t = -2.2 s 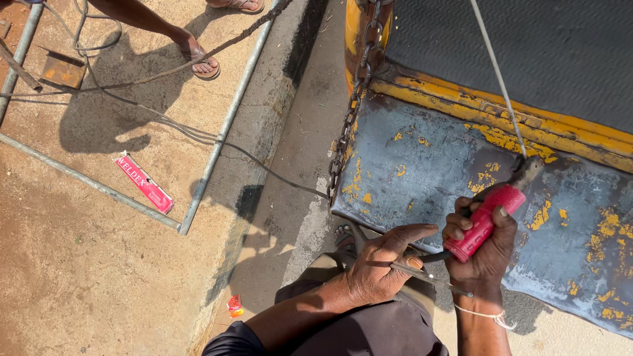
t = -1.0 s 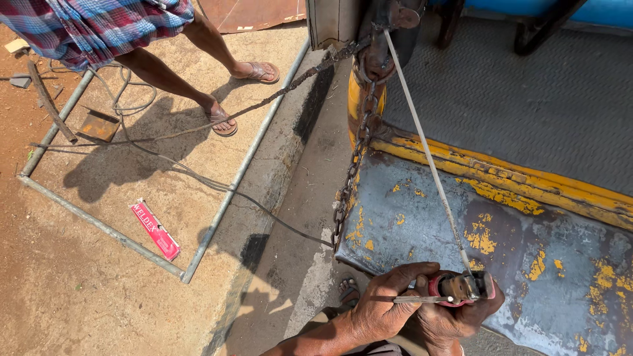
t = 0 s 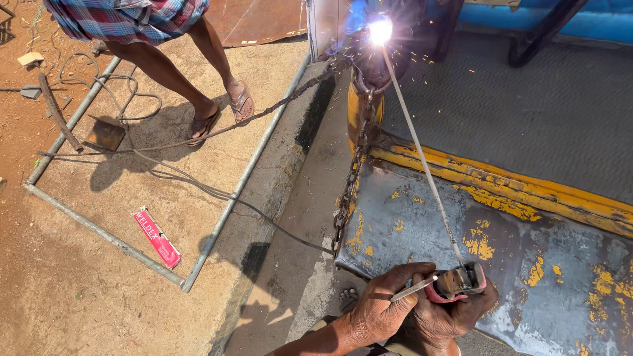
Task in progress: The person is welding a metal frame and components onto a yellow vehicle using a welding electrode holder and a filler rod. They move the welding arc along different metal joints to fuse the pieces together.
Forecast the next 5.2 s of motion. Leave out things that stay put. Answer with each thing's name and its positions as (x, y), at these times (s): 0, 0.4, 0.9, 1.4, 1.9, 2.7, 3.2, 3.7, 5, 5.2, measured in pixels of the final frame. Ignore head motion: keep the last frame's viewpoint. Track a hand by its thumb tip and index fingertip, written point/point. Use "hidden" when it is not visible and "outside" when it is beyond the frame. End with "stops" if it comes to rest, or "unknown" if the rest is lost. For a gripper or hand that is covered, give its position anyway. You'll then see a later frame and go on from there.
red electrode holder with electrode: (455, 283) (456, 280) (457, 282) (456, 280) (457, 283) (452, 269) stops
spare welding filler rods: (412, 289) (412, 286) (412, 286) (411, 285) (413, 289) (409, 272) (412, 276) (410, 267) (407, 269) (409, 273)
right hand: (413, 277)/(453, 274) (415, 277)/(466, 267) (413, 280)/(465, 268) (416, 277)/(460, 268) (416, 277)/(457, 270) (415, 267)/(467, 254) (420, 268)/(463, 261) (413, 265)/(460, 254) (411, 268)/(461, 256) (410, 274)/(468, 259)

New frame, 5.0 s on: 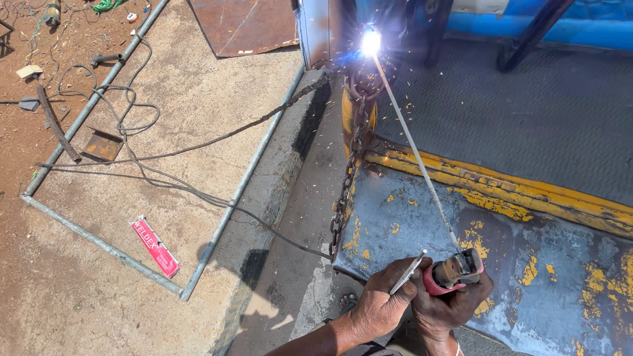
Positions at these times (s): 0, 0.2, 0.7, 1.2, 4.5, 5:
red electrode holder with electrode: (453, 272) (454, 275) (450, 269) (451, 269) (288, 326) (280, 239)
right hand: (411, 272)/(461, 261) (410, 278)/(468, 264) (409, 272)/(460, 260) (410, 272)/(453, 265) (289, 315)/(305, 318) (281, 246)/(290, 235)

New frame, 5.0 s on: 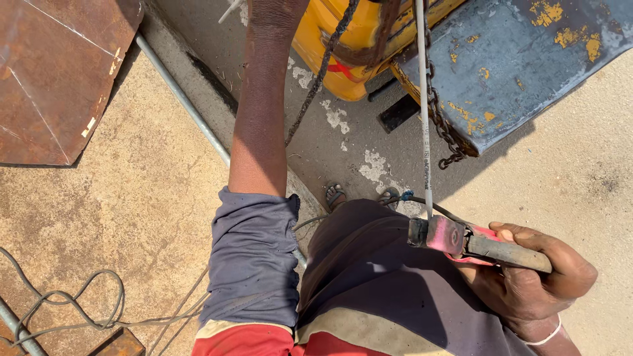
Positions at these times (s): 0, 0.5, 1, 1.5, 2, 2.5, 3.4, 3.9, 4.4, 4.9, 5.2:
red electrode holder with electrode: (470, 244) (449, 241) (436, 233) (437, 233) (440, 241) (454, 235) (473, 221) (480, 258) (461, 245) (447, 235) (446, 236)
right hand: (460, 244)/(498, 233) (444, 245)/(478, 236) (465, 237)/(468, 228) (472, 236)/(469, 230) (473, 240)/(474, 232) (486, 238)/(483, 231) (468, 231)/(497, 233) (497, 249)/(510, 254) (451, 249)/(486, 250) (481, 244)/(478, 236) (481, 242)/(477, 235)

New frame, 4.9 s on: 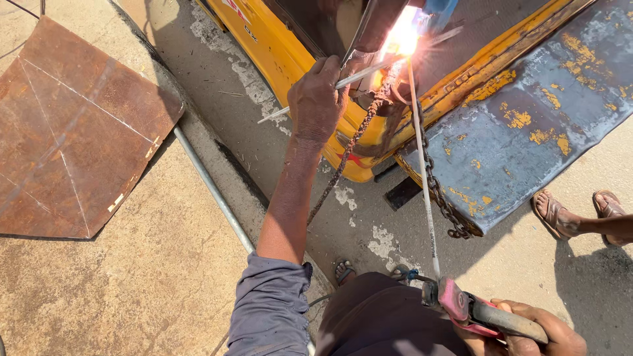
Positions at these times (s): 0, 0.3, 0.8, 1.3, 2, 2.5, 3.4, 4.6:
red electrode holder with electrode: (473, 311) (473, 313) (473, 314) (478, 312) (481, 320) (469, 301) (475, 308) (472, 317)
right hand: (509, 320)/(505, 312) (509, 319)/(504, 312) (508, 325)/(508, 316) (514, 319)/(509, 311) (510, 311)/(506, 310) (469, 301)/(499, 300) (462, 312)/(509, 311) (513, 325)/(500, 315)

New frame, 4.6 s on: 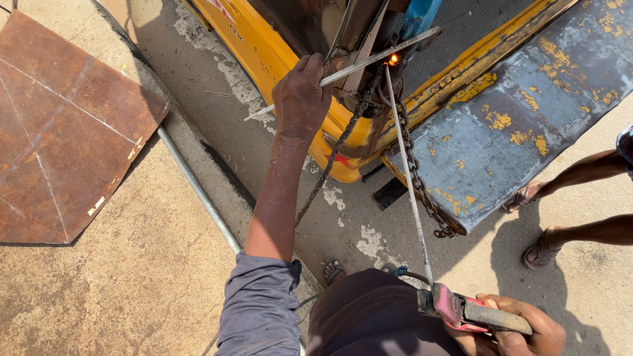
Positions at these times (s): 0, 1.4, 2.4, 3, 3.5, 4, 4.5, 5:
red electrode holder with electrode: (465, 311) (464, 304) (462, 299) (458, 294) (460, 299) (458, 292) (470, 309) (468, 296)
spare welding filler rods: (343, 73) (339, 69) (337, 65) stops
left hand: (328, 81)/(322, 58) (333, 69)/(324, 59) (324, 73)/(321, 49) (326, 68)/(318, 51) (327, 63)/(315, 52) (323, 64)/(310, 51) stops
right hand: (504, 316)/(491, 307) (466, 303)/(501, 303) (461, 301)/(492, 291) (489, 300)/(504, 290) (506, 301)/(505, 292) (468, 299)/(496, 290) (485, 300)/(507, 297) (460, 302)/(496, 295)

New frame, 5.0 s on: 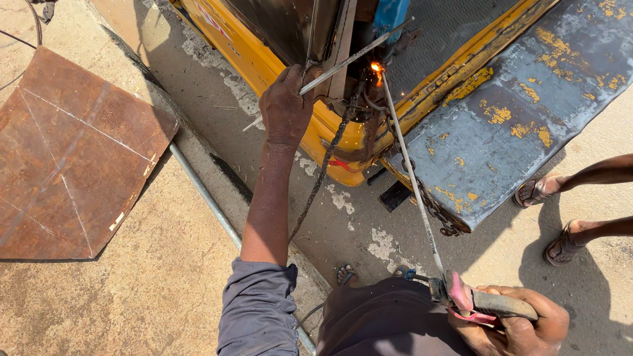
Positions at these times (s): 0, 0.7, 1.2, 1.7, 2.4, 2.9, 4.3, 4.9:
red electrode holder with electrode: (473, 301) (556, 335) (561, 335) (553, 322) (573, 322) (581, 342) (579, 324) (586, 324)
spare welding filler rods: (327, 75) hidden hidden (264, 165) (311, 172) (352, 155) (401, 186) (412, 194)
right hand: (464, 308)/(501, 299) (503, 325)/(546, 318) (516, 311)/(553, 309) (504, 301)/(532, 298) (531, 315)/(554, 313) (528, 322)/(570, 322) (518, 310)/(543, 310) (532, 315)/(560, 315)

